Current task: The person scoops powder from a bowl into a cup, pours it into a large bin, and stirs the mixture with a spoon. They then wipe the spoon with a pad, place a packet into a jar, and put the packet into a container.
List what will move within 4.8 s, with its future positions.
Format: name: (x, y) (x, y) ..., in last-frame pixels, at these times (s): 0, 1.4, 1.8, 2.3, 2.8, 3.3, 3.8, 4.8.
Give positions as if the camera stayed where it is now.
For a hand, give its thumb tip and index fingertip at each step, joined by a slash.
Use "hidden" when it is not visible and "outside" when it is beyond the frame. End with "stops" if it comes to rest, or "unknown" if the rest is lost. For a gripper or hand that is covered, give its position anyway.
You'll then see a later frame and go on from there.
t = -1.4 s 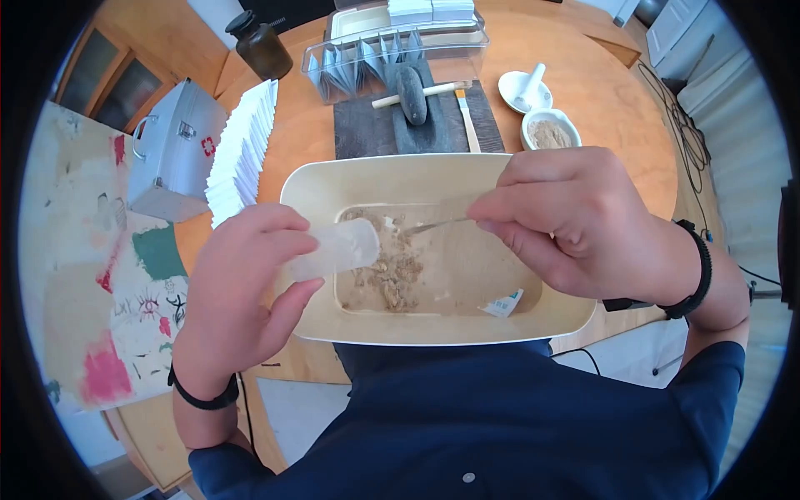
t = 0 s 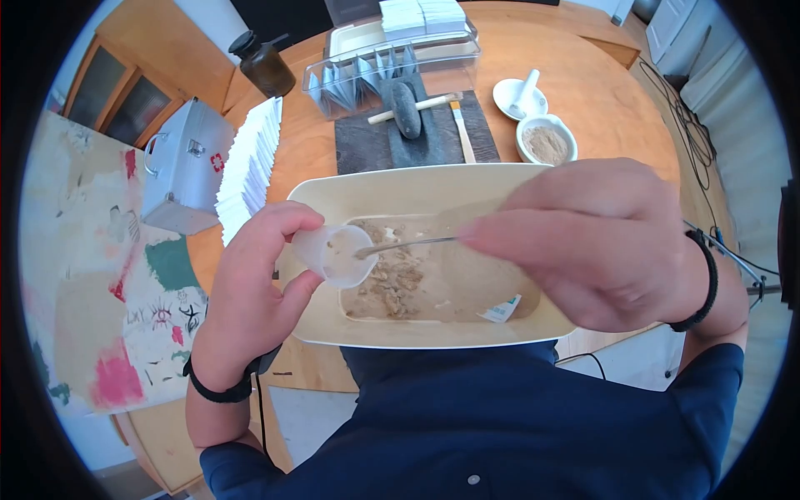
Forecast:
translucent plastic cup: (335, 254) (335, 267) (342, 277) (341, 278) (341, 278) (341, 276) (342, 275) (261, 139)
thin metal spatula: (419, 242) (506, 224) (533, 191) (506, 178) (510, 178) (511, 177) (519, 171) (567, 164)
left hand: (313, 275)/(313, 227) (307, 281)/(312, 241) (319, 292)/(320, 251) (321, 292)/(318, 251) (322, 292)/(318, 252) (324, 291)/(318, 250) (319, 294)/(318, 250) (274, 165)/(248, 103)
right hand: (525, 225)/(483, 221) (564, 222)/(536, 215) (575, 170)/(558, 168) (545, 145)/(532, 149) (542, 151)/(533, 152) (545, 150)/(547, 149) (554, 143)/(558, 148) (612, 140)/(608, 153)

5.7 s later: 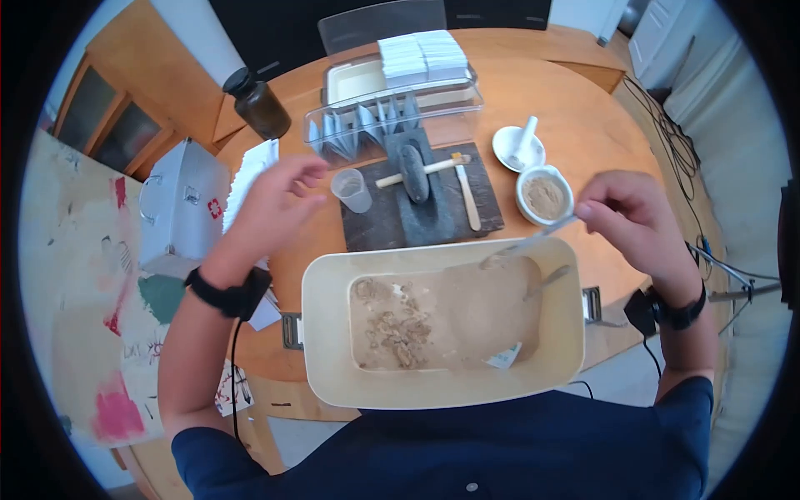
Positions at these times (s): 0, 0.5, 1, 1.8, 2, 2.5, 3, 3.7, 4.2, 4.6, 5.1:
thin metal spatula: (535, 237) (443, 275) (329, 316) (348, 343) (348, 336) (358, 317) (361, 305) (367, 308) (372, 310) (367, 313) (358, 319)
long metal spoon: (546, 281) (542, 285) (538, 289) (524, 304) (526, 302) (516, 336) (489, 330) (501, 325) (507, 321) (491, 333) (479, 327)
left hand: (318, 201)/(323, 168) (456, 273)/(468, 220) (300, 313)/(305, 303) (334, 358)/(329, 355) (322, 346)/(315, 341) (329, 309)/(325, 309) (333, 296)/(330, 297) (343, 301)/(339, 301) (346, 306)/(342, 306) (337, 307)/(331, 309) (331, 310)/(325, 313)
right hand: (581, 207)/(584, 213) (473, 259)/(482, 250) (574, 282)/(576, 285) (571, 324)/(551, 313) (574, 326)/(555, 309) (589, 347)/(583, 342) (565, 362)/(559, 356) (573, 351)/(566, 341) (574, 352)/(565, 342) (556, 357)/(548, 353) (546, 350)/(531, 350)

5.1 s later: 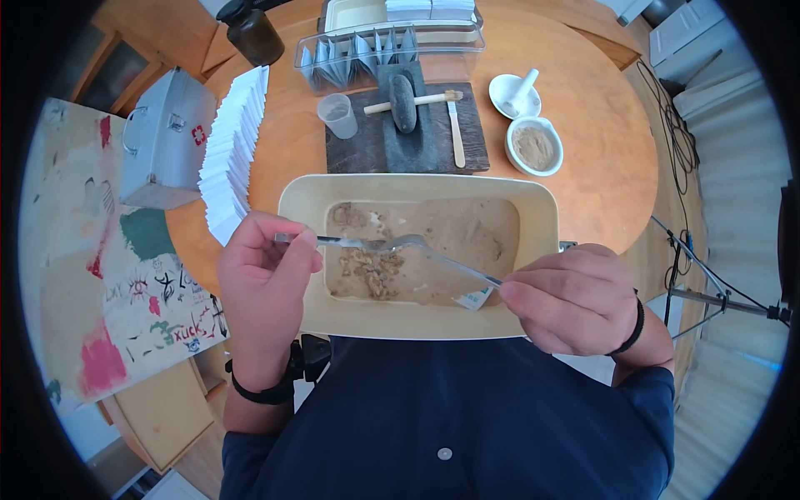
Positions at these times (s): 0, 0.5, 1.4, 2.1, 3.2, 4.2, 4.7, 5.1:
thin metal spatula: (331, 241) (324, 238) (303, 242) (297, 244) (287, 244) stops
long metal spoon: (452, 261) (444, 254) (431, 246) (376, 245) (338, 261) (347, 287) (366, 274) (399, 260)
left hand: (304, 231)/(299, 233) (296, 229)/(291, 231) (281, 245)/(273, 241) (282, 252)/(271, 250) (266, 252)/(261, 249) stops
right hand: (517, 293)/(502, 289) (500, 291)/(489, 283) (470, 250)/(457, 242) (395, 253)/(398, 246) (375, 271)/(374, 261) (385, 303)/(380, 294) (396, 289)/(398, 280) (467, 261)/(436, 244)

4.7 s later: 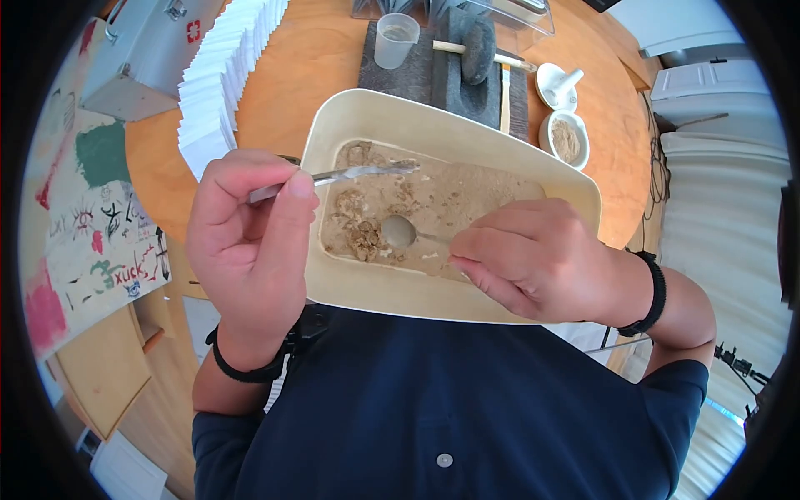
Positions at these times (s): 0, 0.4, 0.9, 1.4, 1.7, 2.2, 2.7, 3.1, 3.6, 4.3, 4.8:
thin metal spatula: (335, 176) (332, 182) (353, 195) (356, 197) (363, 194) (369, 192) (352, 240) (393, 257) (358, 212) (399, 224) (426, 230)
long metal spoon: (431, 237) (488, 229) (539, 239) (560, 234) (595, 217) (577, 214) (579, 216) (576, 217) (586, 222) (578, 233) (563, 221)
left hand: (298, 185)/(285, 174) (295, 190)/(282, 178) (321, 182)/(309, 175) (313, 182)/(309, 179) (324, 191)/(319, 186) (325, 205)/(325, 196) (317, 284)/(328, 278) (348, 295)/(372, 293) (320, 249)/(331, 233) (357, 243)/(365, 233) (377, 246)/(390, 238)
right hand: (465, 263)/(473, 252) (552, 245)/(541, 220) (595, 273)/(606, 262) (602, 266)/(610, 248) (619, 254)/(620, 234) (595, 224)/(601, 216) (611, 237)/(627, 213) (594, 223)/(602, 214) (605, 231)/(607, 224) (625, 233)/(623, 229) (610, 216)/(605, 210)

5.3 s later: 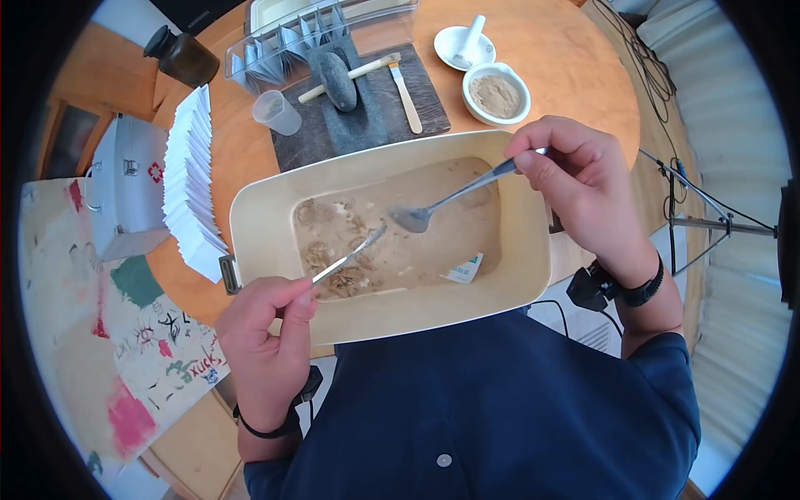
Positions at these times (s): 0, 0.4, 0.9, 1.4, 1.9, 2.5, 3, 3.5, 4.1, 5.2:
long metal spoon: (460, 192) (449, 214) (451, 223) (447, 214) (453, 196) (440, 228) (435, 238) (440, 234) (529, 170) (497, 168)
right hand: (517, 161)/(506, 158) (510, 173)/(497, 172) (514, 184)/(499, 179) (505, 174)/(492, 169) (504, 167)/(492, 166) (501, 185)/(489, 184) (508, 187)/(496, 190) (503, 192)/(496, 194) (584, 161)/(576, 158) (531, 187)/(532, 180)

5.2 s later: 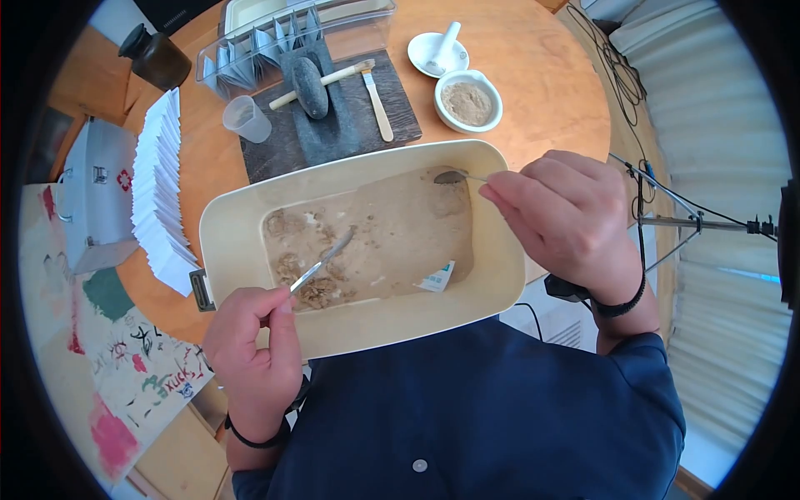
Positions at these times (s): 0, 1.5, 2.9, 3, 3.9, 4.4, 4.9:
thin metal spatula: (312, 270) (414, 264) hidden hidden (456, 259) (373, 222) (366, 221)
small white and teal packet: (436, 279) (436, 279) (436, 279) (429, 270) (324, 232) (247, 277) (241, 273)
left hand: (280, 300)/(282, 298) (316, 309)/(319, 291) (377, 268)/(369, 265) (380, 262)/(381, 263) (268, 223)/(262, 236) (244, 260)/(239, 260) (251, 266)/(243, 264)
right hand: (507, 197)/(509, 191) (437, 271)/(432, 265) (474, 257)/(468, 256) (481, 259)/(472, 259) (506, 265)/(494, 266) (426, 214)/(423, 213) (411, 225)/(411, 225)

